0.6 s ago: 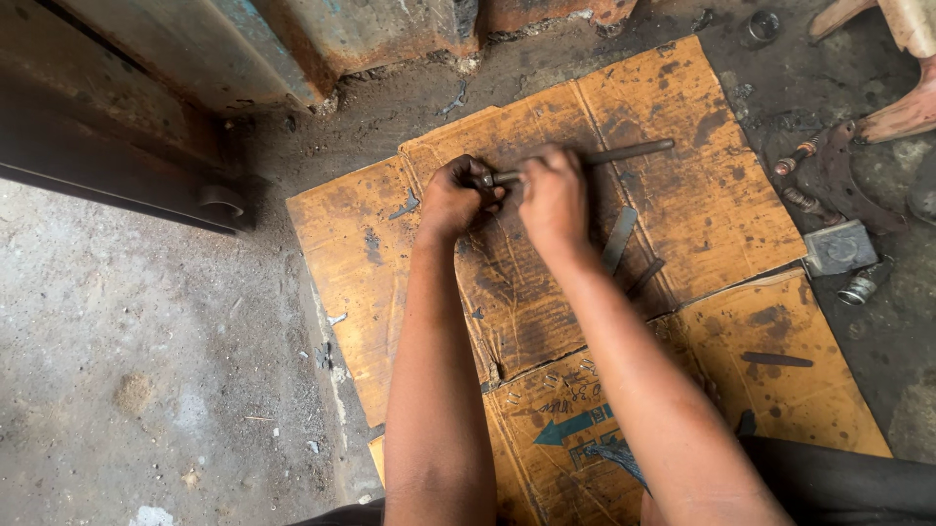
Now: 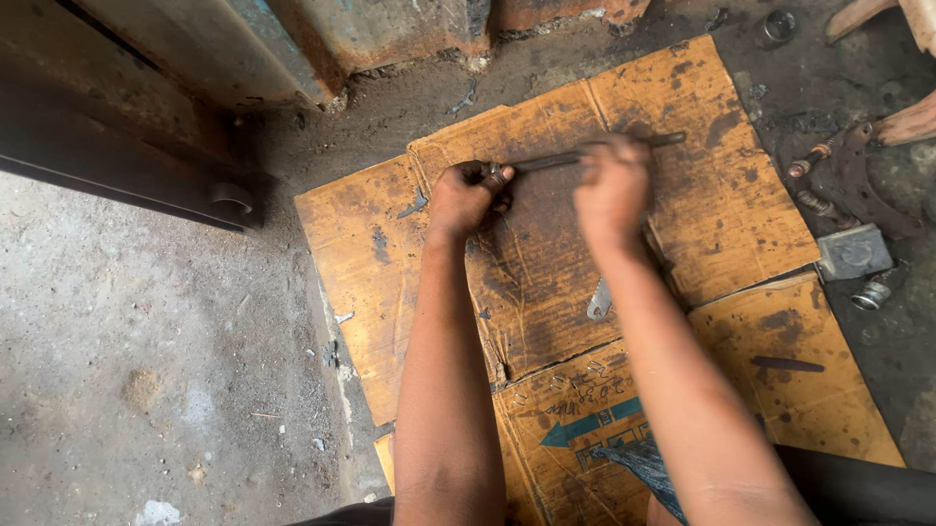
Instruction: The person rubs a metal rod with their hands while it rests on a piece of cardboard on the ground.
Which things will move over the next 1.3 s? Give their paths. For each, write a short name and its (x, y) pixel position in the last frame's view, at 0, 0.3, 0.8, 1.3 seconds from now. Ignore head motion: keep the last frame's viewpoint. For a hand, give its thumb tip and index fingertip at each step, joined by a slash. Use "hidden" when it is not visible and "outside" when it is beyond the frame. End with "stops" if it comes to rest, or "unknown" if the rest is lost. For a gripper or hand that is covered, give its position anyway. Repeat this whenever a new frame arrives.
right hand: (603, 159)/(592, 151) (609, 160)/(600, 149) (569, 182)/(575, 175) (647, 150)/(652, 135)

